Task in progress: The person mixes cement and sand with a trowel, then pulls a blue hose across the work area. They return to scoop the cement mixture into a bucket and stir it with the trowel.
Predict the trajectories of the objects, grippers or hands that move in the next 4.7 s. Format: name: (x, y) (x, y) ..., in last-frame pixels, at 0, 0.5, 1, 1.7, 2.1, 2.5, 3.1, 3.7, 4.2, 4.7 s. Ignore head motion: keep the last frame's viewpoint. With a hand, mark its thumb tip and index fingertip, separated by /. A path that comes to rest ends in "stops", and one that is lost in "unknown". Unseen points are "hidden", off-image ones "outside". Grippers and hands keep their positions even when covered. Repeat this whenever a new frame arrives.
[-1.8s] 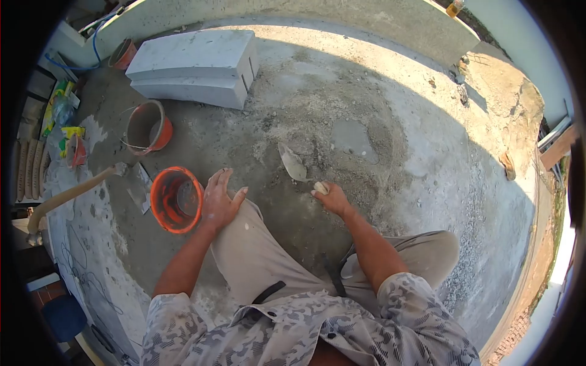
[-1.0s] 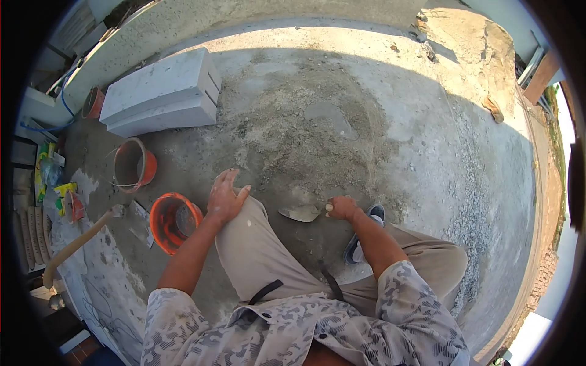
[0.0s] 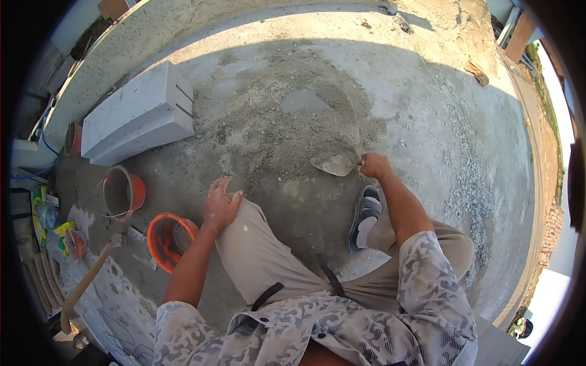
wooden-handled trowel: (340, 165) (411, 114) (384, 107) (352, 101) (350, 108) (333, 115) (326, 104) (340, 108) (315, 128) (335, 92)
left hand: (239, 194)/(229, 178) (240, 186)/(231, 173) (210, 205)/(203, 197) (212, 201)/(205, 193) (212, 200)/(204, 191) (211, 202)/(204, 194) (209, 205)/(201, 197) (218, 198)/(211, 190) (217, 198)/(210, 190) (212, 203)/(204, 194)
right hand: (360, 170)/(365, 164) (435, 141)/(441, 136) (348, 179)/(350, 183) (349, 134)/(359, 127) (347, 140)/(357, 139) (332, 132)/(340, 128) (333, 129)/(341, 119) (345, 132)/(349, 124) (333, 148)/(337, 134) (340, 130)/(350, 119)

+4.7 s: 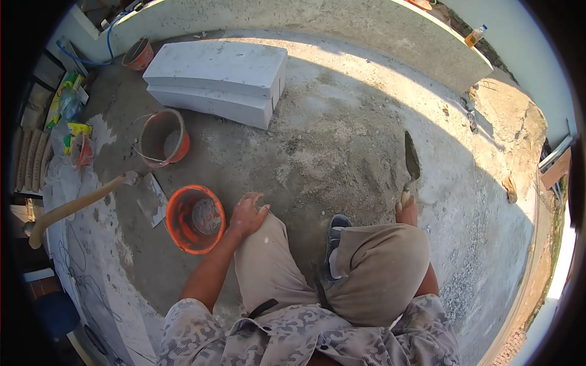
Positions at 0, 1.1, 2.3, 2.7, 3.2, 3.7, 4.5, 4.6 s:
wooden-handled trowel: (411, 168) (354, 156) (349, 152) (321, 172) (302, 186) (302, 189) stops
left hand: (267, 208)/(260, 195) (262, 213)/(255, 201) (257, 218)/(249, 205) (255, 214)/(248, 202) (252, 214)/(245, 203) (254, 213)/(246, 202) (288, 266)/(275, 245) (258, 284)/(245, 266)
right hand: (399, 201)/(410, 196) (350, 163)/(347, 169) (353, 162)/(348, 165) (316, 180)/(316, 183) (301, 211)/(308, 206) (299, 201)/(313, 198) (419, 165)/(421, 168) (442, 235)/(446, 230)

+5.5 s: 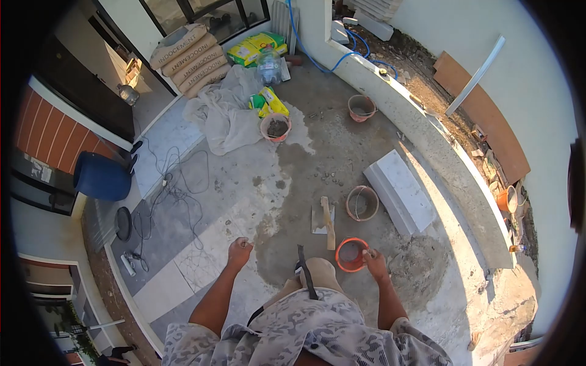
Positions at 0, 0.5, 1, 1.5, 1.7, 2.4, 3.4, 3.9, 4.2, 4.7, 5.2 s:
pale cement-crusted bucket: (276, 128) (276, 128) (276, 128) (276, 128) (276, 128) (291, 116) (353, 126) stops
blue hose: (350, 53) (350, 53) (350, 53) (350, 53) (350, 53) (350, 53) (350, 53) (350, 53) (350, 53) (350, 53) (363, 44)
left hand: (253, 245)/(248, 240) (247, 189)/(244, 188) (230, 144)/(229, 147) (259, 117)/(254, 123) (262, 122)/(254, 129) (298, 110)/(297, 114) (323, 92)/(321, 94) (314, 6)/(314, 1) outside outside outside
right hand: (364, 252)/(364, 254) (328, 237)/(331, 240) (340, 154)/(346, 157) (299, 128)/(311, 126) (304, 128)/(315, 125) (310, 123)/(321, 126) (323, 113)/(328, 121) (352, 113)/(355, 121) (352, 80)/(354, 85) (359, 42)/(361, 45) (351, 30)/(356, 31)

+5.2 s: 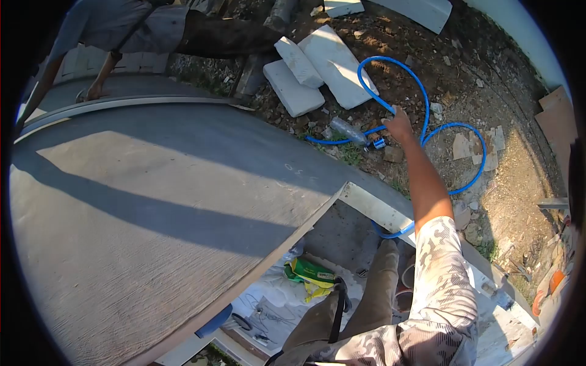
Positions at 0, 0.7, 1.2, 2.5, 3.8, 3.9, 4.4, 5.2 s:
blue hose: (423, 142) (420, 181) (382, 252) (418, 269) (423, 289) (424, 289) (418, 296) (417, 308)
right hand: (384, 120)/(396, 105) (381, 191)/(382, 202) (371, 330)/(359, 328) (363, 362)/(361, 356) outside outside outside outside

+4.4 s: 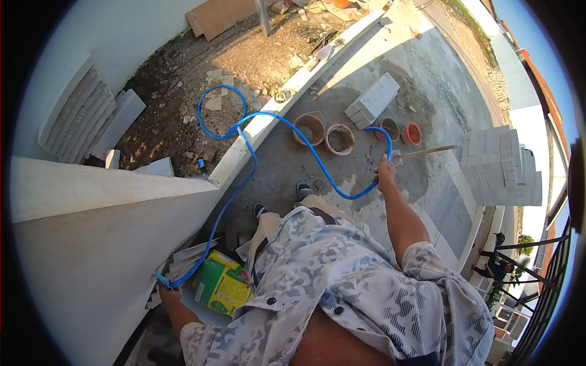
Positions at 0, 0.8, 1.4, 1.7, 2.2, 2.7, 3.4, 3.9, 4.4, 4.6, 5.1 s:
blue hose: (277, 116) (281, 112) (283, 113) (286, 112) (289, 113) stops
right hand: (385, 154)/(381, 162) (365, 146)/(362, 153) (363, 143)/(360, 149) (364, 138)/(360, 143) (359, 137)/(356, 138) (376, 146)/(373, 151) (390, 152)/(385, 157) (389, 154)/(384, 159) (390, 155)/(384, 161) (390, 156)/(385, 161) (385, 158)/(383, 161)

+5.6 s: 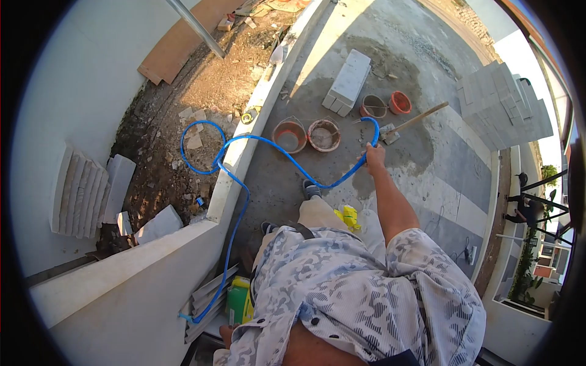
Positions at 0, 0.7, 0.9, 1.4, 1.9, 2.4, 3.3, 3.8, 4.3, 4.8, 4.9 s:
blue hose: (255, 137) (284, 113) (285, 114) (285, 111) (289, 110) (288, 112) (285, 111) stops
left hand: (221, 321)/(228, 321) (244, 284)/(247, 286) (247, 281)/(249, 283) (254, 276)/(255, 278) (250, 272)/(252, 274) (248, 270)/(251, 271) (251, 273)/(255, 275) stops
right hand: (368, 142)/(369, 145) (417, 93)/(417, 97) (418, 92)/(418, 95) (419, 92)/(419, 96) (421, 92)/(421, 96) (422, 95)/(422, 99) (420, 92)/(420, 96) stops

